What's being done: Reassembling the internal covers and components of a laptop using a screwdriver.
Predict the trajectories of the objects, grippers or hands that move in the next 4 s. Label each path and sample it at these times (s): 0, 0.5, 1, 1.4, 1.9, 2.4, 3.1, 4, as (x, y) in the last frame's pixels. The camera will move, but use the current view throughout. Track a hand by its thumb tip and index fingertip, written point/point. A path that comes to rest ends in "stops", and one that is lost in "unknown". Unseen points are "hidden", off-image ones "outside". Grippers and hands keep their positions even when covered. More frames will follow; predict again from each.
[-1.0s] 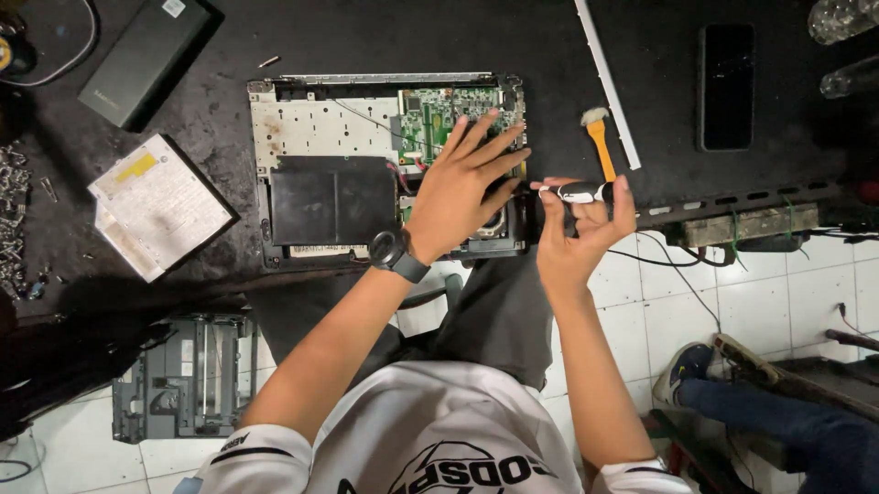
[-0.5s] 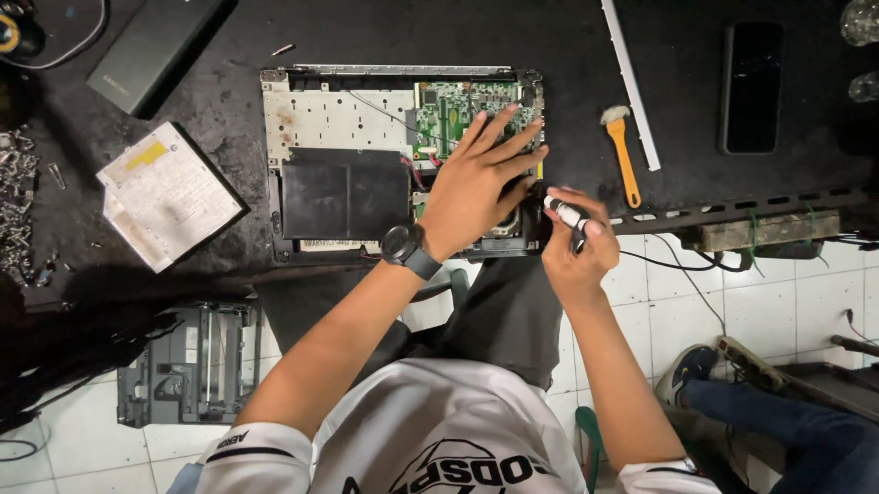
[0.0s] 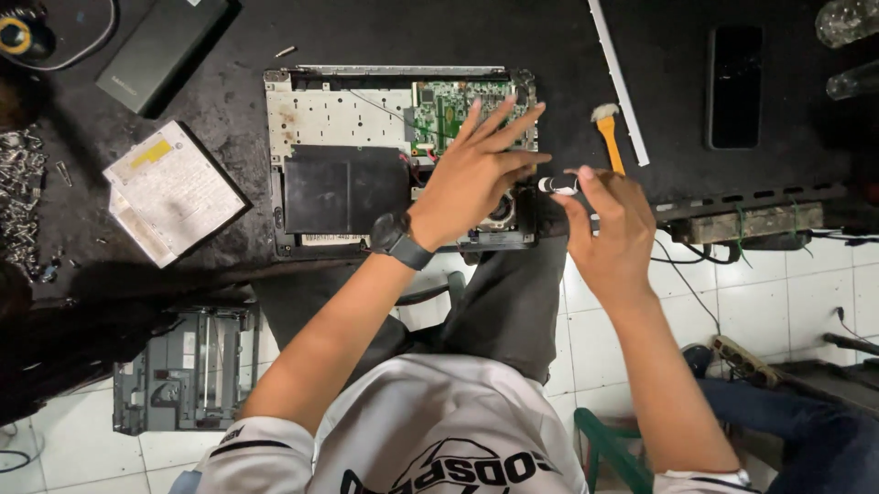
black and white screwdriver: (563, 184) (613, 170) (597, 136) (595, 138) (597, 139) (594, 142) stops
tiny black screw: hidden hidden hidden hidden hidden hidden (366, 396) (412, 423)
left hand: (528, 174)/(546, 160) (534, 188)/(525, 184) (537, 169)/(519, 172) (538, 191)/(520, 175) (538, 174)/(527, 171) (426, 268)/(421, 261) (351, 384)/(356, 376) (438, 444)/(388, 427)
right hand: (555, 196)/(583, 164) (627, 181)/(681, 161) (614, 145)/(663, 129) (614, 148)/(659, 132) (615, 146)/(660, 132) (608, 148)/(650, 140) (608, 147)/(643, 142) (607, 146)/(641, 142)

